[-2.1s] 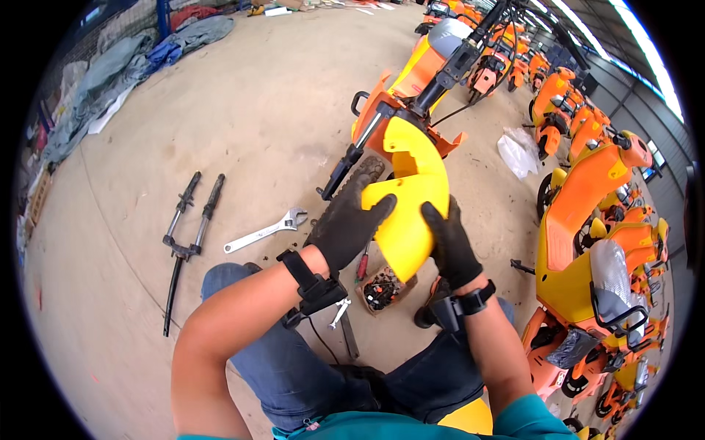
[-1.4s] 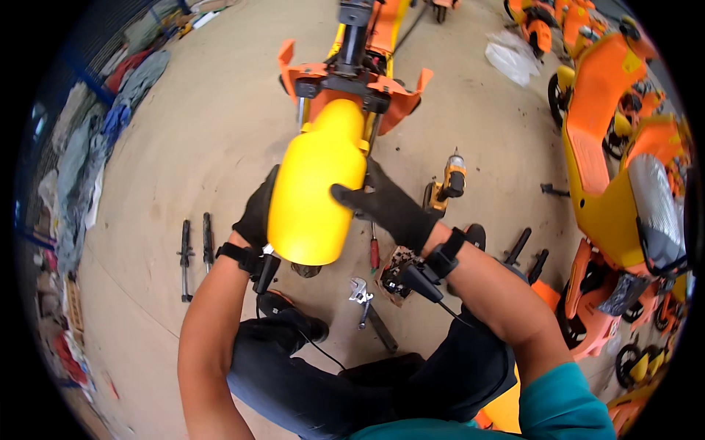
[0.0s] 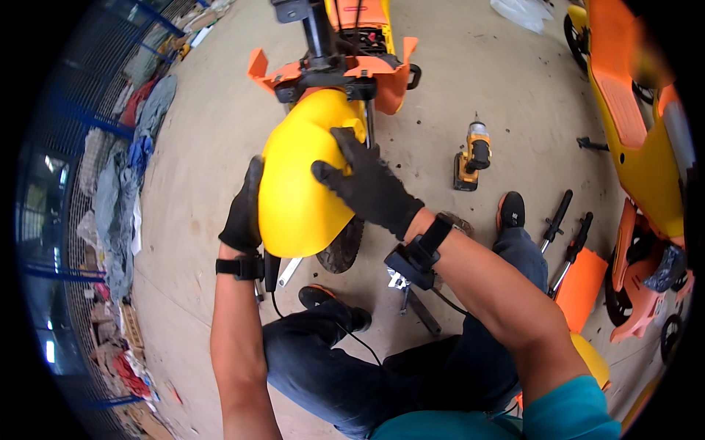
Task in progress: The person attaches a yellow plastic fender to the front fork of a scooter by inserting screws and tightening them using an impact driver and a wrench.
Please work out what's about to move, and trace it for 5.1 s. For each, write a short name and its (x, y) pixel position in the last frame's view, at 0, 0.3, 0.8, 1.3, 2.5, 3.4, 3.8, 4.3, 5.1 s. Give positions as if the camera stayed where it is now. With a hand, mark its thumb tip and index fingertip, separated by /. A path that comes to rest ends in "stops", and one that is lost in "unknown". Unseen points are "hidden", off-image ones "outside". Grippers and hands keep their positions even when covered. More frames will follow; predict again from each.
yellow plastic fender: (306, 176) (303, 172) (304, 172) (308, 170) (311, 169) (325, 170) (333, 174) (331, 176) (336, 182)
left hand: (257, 162)/(288, 160) (253, 166)/(288, 164) (262, 178)/(291, 177) unknown
right hand: (318, 170)/(339, 132) (314, 173)/(348, 133) (310, 169)/(345, 130) (314, 160)/(332, 134) (313, 206)/(358, 161) (328, 221)/(364, 179) (342, 224)/(371, 191) (348, 223)/(363, 197) (472, 228)/(479, 230)

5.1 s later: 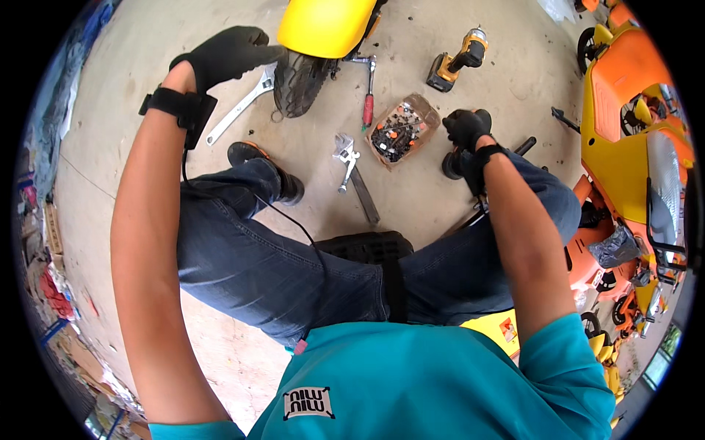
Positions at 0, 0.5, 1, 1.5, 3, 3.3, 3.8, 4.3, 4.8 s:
cardboard box of screws: (401, 131) (401, 131) (401, 131) (422, 114) stops
left hand: (279, 49)/(262, 54) outside/(225, 6) (92, 27)/(106, 23) unknown
right hand: (442, 119)/(446, 125) (403, 154)/(408, 153) (370, 196)/(348, 185) (400, 150)/(412, 141) (357, 179)/(364, 181) (358, 178)/(362, 180) (350, 149)/(353, 154) (389, 8)/(396, 3) (400, 20)/(401, 11)

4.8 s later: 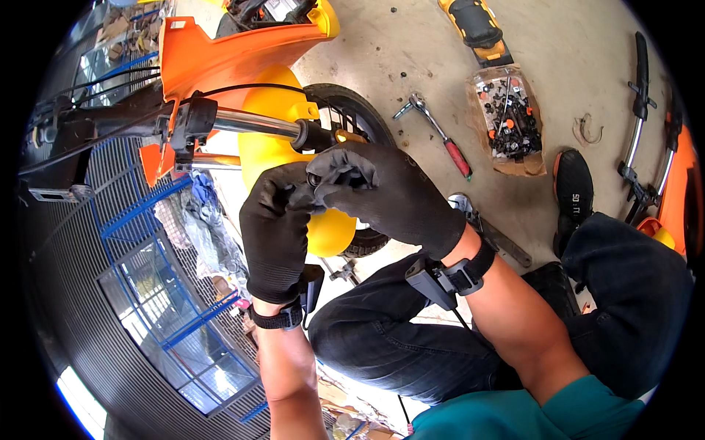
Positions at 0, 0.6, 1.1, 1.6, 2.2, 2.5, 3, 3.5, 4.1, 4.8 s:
yellow plastic fender: (278, 152) (295, 173) (297, 174) (296, 174) (296, 173) (296, 171) (293, 171) (296, 170) (290, 175) (293, 168)
small black screw: hidden (329, 159) (325, 159) (324, 159) (323, 159) (322, 159) (323, 158) (329, 159) (323, 180) (326, 185)
left hand: (311, 193)/(312, 172) (286, 193)/(243, 180) (292, 190)/(255, 172) (292, 190)/(258, 170) (293, 193)/(254, 171) (304, 189)/(251, 169) (297, 191)/(252, 165) (305, 194)/(254, 166) (285, 196)/(246, 169) (293, 197)/(249, 159)
right hand: (328, 195)/(319, 173) (341, 164)/(339, 150) (337, 162)/(332, 151) (338, 160)/(331, 151) (336, 159)/(330, 148) (333, 162)/(331, 155) (333, 160)/(332, 152) (339, 164)/(337, 156) (334, 183)/(332, 178) (336, 189)/(333, 182)

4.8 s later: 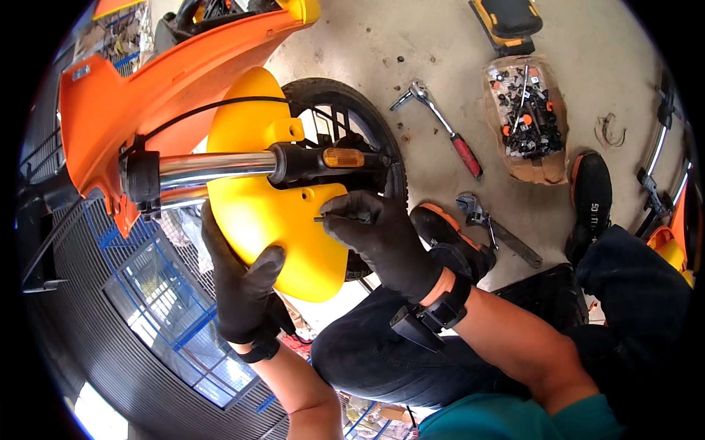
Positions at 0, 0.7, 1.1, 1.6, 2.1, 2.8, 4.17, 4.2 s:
small black screw: (318, 219) (308, 218) (305, 225) (306, 231) (297, 238) (301, 234) (293, 257) (292, 255)
left hand: (279, 251)/(224, 194) (258, 216)/(240, 173) (259, 211)/(244, 155) (267, 216)/(238, 147) (265, 214)/(261, 163) (264, 204)/(260, 171) (264, 189)/(266, 162) (264, 188)/(266, 160)
right hand: (331, 224)/(326, 212) (320, 220)/(315, 217) (315, 228)/(313, 224) (315, 236)/(317, 230) (307, 241)/(306, 236) (312, 237)/(310, 233) (306, 258)/(300, 252) (305, 258)/(301, 252)

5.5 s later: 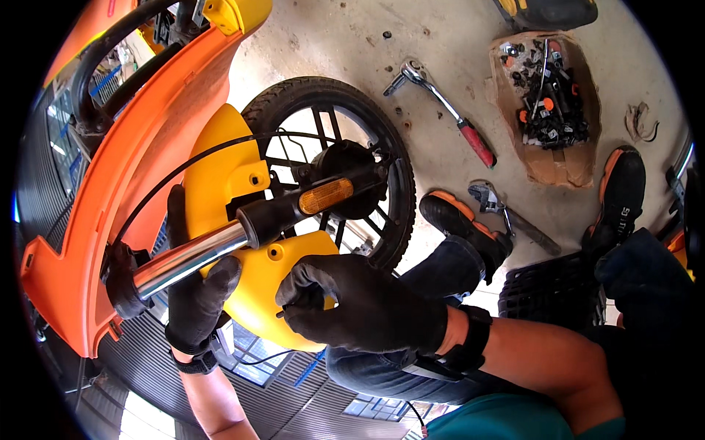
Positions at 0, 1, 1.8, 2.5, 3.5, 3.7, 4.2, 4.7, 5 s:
yellow plastic fender: (253, 251) (269, 247) (269, 245) stops
small black screw: (281, 315) (306, 303) (308, 283) (311, 174) (276, 172) stops
left hand: (233, 269)/(189, 190) (261, 256)/(201, 195) (281, 266)/(251, 216) (276, 262)/(223, 197) (277, 259)/(214, 200) (274, 259)/(211, 199) (278, 260)/(215, 202) (271, 258)/(206, 201) (269, 257)/(207, 199)
right hand: (297, 317)/(295, 305) (318, 308)/(313, 289) (321, 287)/(317, 275) (328, 179)/(327, 166) (292, 172)/(291, 160) (293, 171)/(290, 162) (298, 171)/(292, 164) (299, 162)/(291, 154) (292, 174)/(288, 162)

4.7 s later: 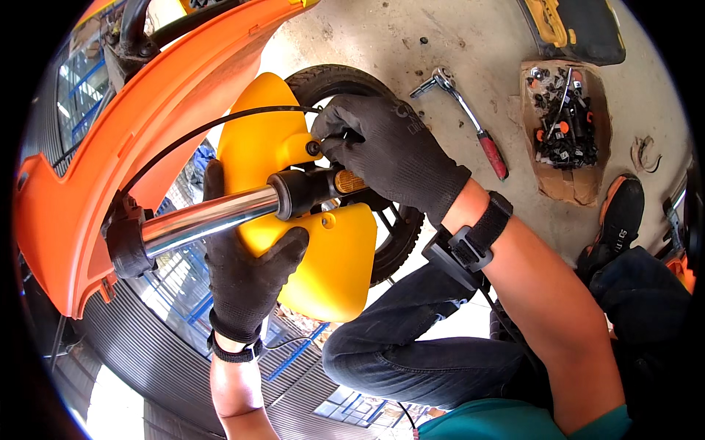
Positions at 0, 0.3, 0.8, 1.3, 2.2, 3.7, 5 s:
left hand: (290, 235)/(231, 166) (286, 234)/(232, 164) (302, 235)/(252, 164) (297, 236)/(234, 165) stops

